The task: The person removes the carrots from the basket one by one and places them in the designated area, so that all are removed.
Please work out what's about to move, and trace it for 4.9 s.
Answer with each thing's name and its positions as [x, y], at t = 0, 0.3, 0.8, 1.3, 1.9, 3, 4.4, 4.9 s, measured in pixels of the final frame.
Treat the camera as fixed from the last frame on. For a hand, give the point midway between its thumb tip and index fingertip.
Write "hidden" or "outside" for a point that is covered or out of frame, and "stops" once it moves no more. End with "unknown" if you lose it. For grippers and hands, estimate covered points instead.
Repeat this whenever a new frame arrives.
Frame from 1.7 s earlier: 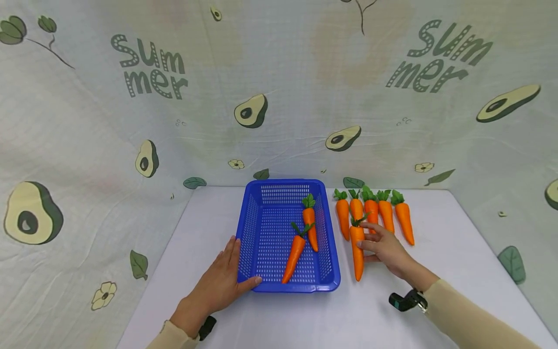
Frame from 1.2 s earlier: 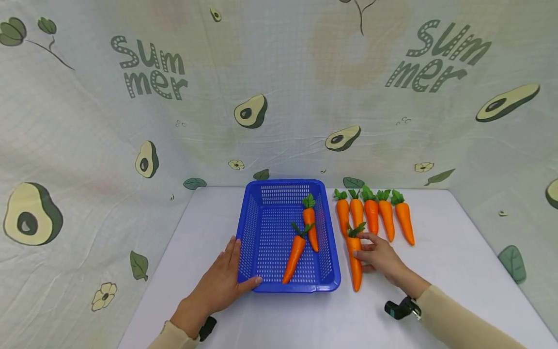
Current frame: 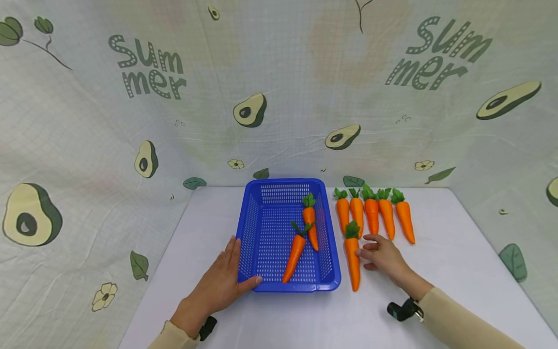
orange toy carrot with green leaves: [296, 253] [296, 253] [296, 253] [295, 253] [294, 254] [268, 252] [261, 225] [270, 217]
right hand: [365, 248] [368, 242] [352, 216] [299, 229] [293, 240] [270, 249] [261, 214] [271, 208]

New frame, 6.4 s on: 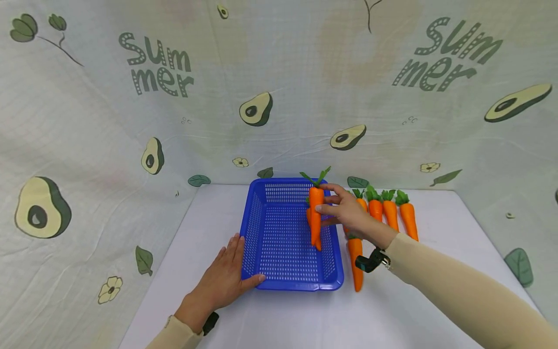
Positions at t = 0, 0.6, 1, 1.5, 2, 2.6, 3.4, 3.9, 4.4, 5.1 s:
orange toy carrot with green leaves: [316, 209] [343, 213] [362, 220] [377, 236] [379, 245] [377, 255] [376, 256] [375, 257] [379, 257] [375, 257]
right hand: [320, 198] [349, 200] [368, 209] [381, 226] [383, 236] [380, 245] [380, 248] [379, 249] [384, 247] [388, 227]

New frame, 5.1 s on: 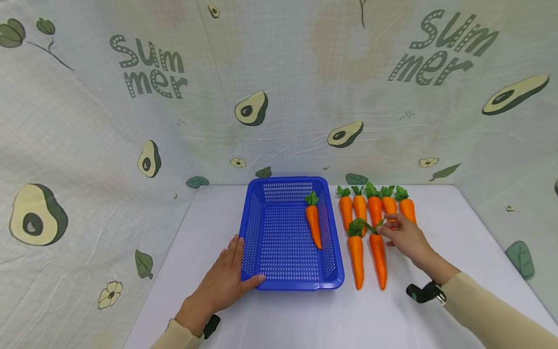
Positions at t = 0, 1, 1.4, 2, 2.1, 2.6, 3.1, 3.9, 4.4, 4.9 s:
orange toy carrot with green leaves: [313, 221] [313, 221] [311, 223] [289, 226] [289, 226] [264, 234] [259, 233] [267, 220] [281, 210] [296, 207]
right hand: [387, 224] [299, 201] [300, 205] [294, 207] [290, 208] [270, 225] [261, 226] [268, 209] [283, 200] [299, 195]

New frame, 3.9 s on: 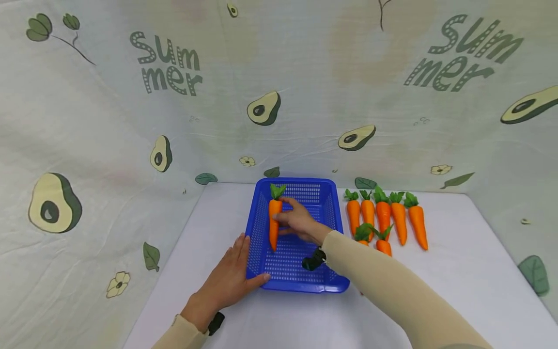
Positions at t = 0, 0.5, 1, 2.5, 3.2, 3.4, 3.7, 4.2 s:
orange toy carrot with green leaves: [275, 220] [289, 211] [304, 208] [394, 233] [403, 256] stops
right hand: [276, 209] [292, 201] [308, 196] [400, 222] [409, 246] stops

